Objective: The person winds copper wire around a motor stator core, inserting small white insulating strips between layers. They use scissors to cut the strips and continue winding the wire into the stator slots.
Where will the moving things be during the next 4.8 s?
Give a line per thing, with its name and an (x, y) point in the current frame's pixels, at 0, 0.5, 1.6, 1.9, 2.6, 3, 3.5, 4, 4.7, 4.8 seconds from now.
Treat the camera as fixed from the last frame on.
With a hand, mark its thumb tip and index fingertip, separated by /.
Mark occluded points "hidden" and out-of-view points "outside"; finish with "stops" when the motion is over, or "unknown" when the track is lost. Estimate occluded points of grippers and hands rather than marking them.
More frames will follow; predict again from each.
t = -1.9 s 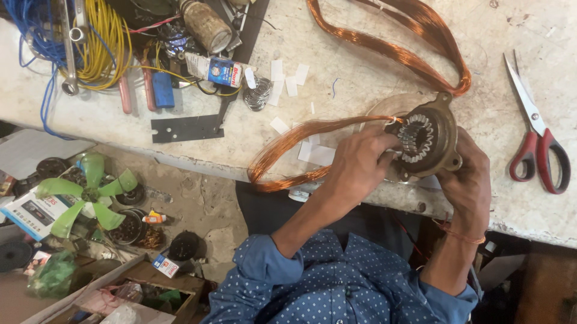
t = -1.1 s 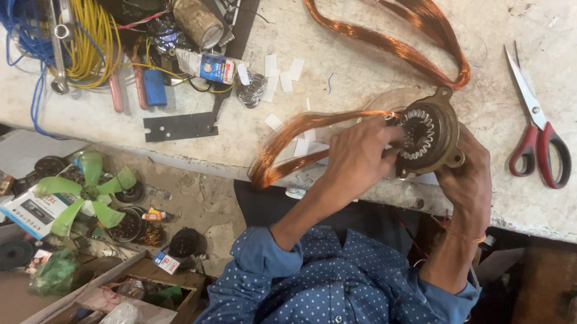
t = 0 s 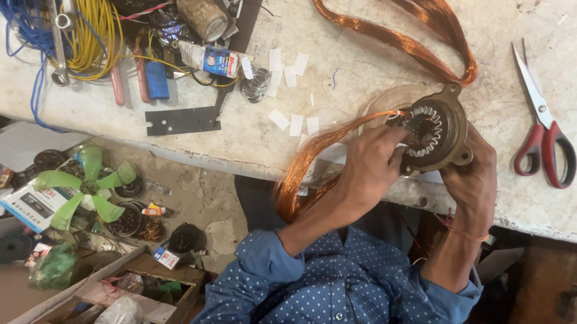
round metal motor stator: (433, 131) (431, 131) (426, 132) (426, 132) (423, 132) (416, 131) (403, 132) (393, 133) (424, 133) (422, 133)
copper wire coil: (305, 157) (294, 156) (294, 157) (294, 159) (287, 156) (283, 156) (285, 156) (284, 156) (299, 161) (299, 161)
left hand: (397, 149)/(406, 129) (396, 149)/(403, 137) (385, 155)/(397, 141) (379, 155)/(402, 145) (383, 154)/(402, 145) (381, 152)/(394, 138) (375, 153)/(388, 138) (372, 154)/(380, 143) (390, 164)/(399, 147) (387, 162)/(399, 145)
right hand: (431, 150)/(436, 128) (422, 151)/(433, 125) (418, 157)/(431, 127) (417, 156)/(431, 127) (419, 156)/(424, 138) (417, 158)/(424, 136) (417, 156)/(418, 142) (408, 159)/(412, 143) (414, 161)/(426, 135) (414, 159)/(424, 133)

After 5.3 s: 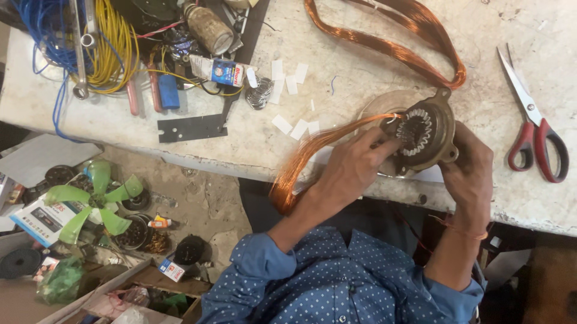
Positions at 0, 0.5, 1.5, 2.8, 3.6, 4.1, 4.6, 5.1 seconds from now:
round metal motor stator: (423, 133) (418, 133) (416, 131) (423, 131) (439, 129) stops
copper wire coil: (299, 160) (291, 158) (284, 148) (289, 152) (311, 134) (312, 130) (341, 129) (363, 90)
left hand: (380, 157)/(399, 140) (379, 135)/(393, 111) (374, 119)/(396, 108) (380, 122)/(404, 104) (365, 162)/(366, 150) (326, 200)/(327, 186) (314, 103)/(324, 136) (290, 52)/(351, 72)
right hand: (427, 146)/(436, 124) (431, 132)/(434, 122) (428, 126)/(427, 119) (438, 153)/(440, 145) (490, 153)/(502, 133) (386, 156)/(376, 141) (385, 142)/(385, 128) (291, 183)/(324, 140)

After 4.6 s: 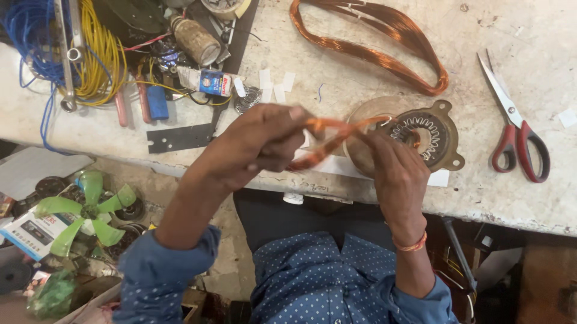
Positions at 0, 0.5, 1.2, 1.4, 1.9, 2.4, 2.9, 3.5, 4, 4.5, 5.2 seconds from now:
round metal motor stator: (422, 140) (422, 140) (422, 140) (422, 140) (422, 140) (422, 140) (423, 142) (404, 136) (396, 128) (387, 127) (398, 128)
copper wire coil: (329, 135) (349, 97) (377, 157) (372, 158) (388, 162) (379, 183) (380, 183) (374, 188) (376, 165) (365, 169) (356, 154)
left hand: (301, 111)/(313, 142) (275, 63)/(336, 81) (365, 182)/(397, 163) (339, 169)/(371, 176) (408, 85)/(432, 87) (408, 122)/(416, 118) (413, 133)/(420, 125) (389, 124)/(391, 117) (385, 112)/(387, 107) (378, 119)/(382, 112) (378, 132)/(398, 121)
right hand: (374, 147)/(372, 133) (283, 190)/(314, 146) (386, 126)/(409, 98) (401, 120)/(401, 113) (414, 119)/(419, 106) (416, 137)/(408, 122) (452, 146)/(464, 129) (437, 120)/(437, 108) (441, 131)/(449, 116) (408, 143)/(408, 129) (433, 145)/(421, 117)

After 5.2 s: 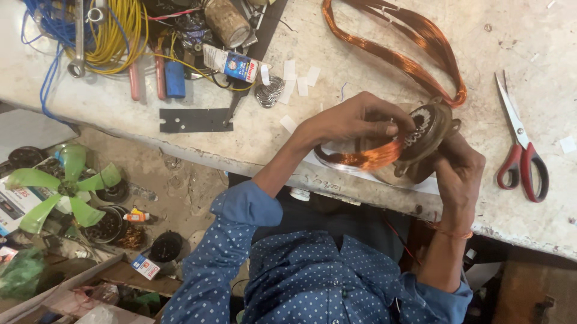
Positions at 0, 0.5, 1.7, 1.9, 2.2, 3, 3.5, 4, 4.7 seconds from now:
copper wire coil: (368, 157) (370, 159) (367, 174) (363, 168) (360, 192) (363, 162) (329, 150) (332, 153) (335, 201)
left hand: (395, 138)/(411, 129) (399, 131)/(405, 127) (384, 143)/(402, 134) (382, 140)/(400, 133) (390, 147)/(409, 130) (401, 218)/(380, 192) (286, 167)/(283, 174) (297, 170)/(314, 146) (365, 172)/(387, 168)
right hand: (441, 156)/(433, 128) (428, 147)/(428, 139) (436, 169)/(434, 155) (434, 173)/(432, 154) (439, 170)/(436, 157) (429, 174)/(430, 155) (439, 172)/(436, 160) stops

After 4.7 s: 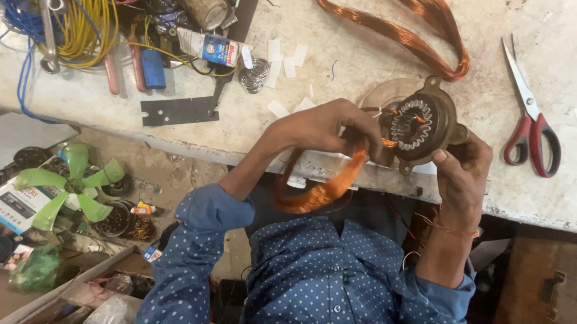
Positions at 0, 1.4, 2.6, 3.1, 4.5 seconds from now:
copper wire coil: (332, 187) (348, 172) (383, 171) (382, 157) (399, 157)
left hand: (363, 156)/(384, 150) (383, 121)/(395, 125) (402, 122)/(415, 105) (401, 118)/(411, 112) (410, 113)/(415, 102)
right hand: (437, 151)/(437, 137) (436, 153)/(436, 135) (453, 119)/(438, 119) (452, 115)/(432, 122) (434, 133)/(443, 121)

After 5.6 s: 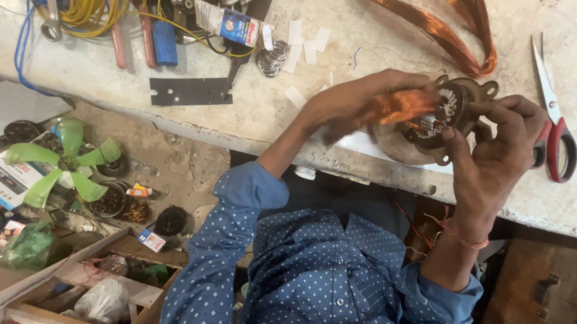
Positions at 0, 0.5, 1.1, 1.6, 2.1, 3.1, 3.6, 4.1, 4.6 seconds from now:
round metal motor stator: (446, 115) (442, 118) (442, 122) (442, 122) (442, 122) (438, 114) (431, 115) (436, 118) (453, 118)
copper wire coil: (392, 110) (410, 140) (429, 147) (436, 149) (435, 153) (407, 142) (389, 130) (386, 147) (396, 155)
left hand: (410, 108)/(433, 79) (436, 101)/(420, 117) (443, 94)/(408, 113) (429, 98)/(458, 76) (429, 102)/(456, 85) (429, 89)/(436, 84) (420, 93)/(429, 92) (418, 105)/(430, 106) (425, 106)/(432, 102)
right hand: (441, 129)/(469, 115) (449, 127)/(452, 98) (475, 102)/(479, 92) (475, 84)/(483, 86) (462, 89)/(470, 82) (450, 128)/(457, 101) (430, 133)/(453, 104) (456, 123)/(449, 118) (453, 127)/(459, 122)

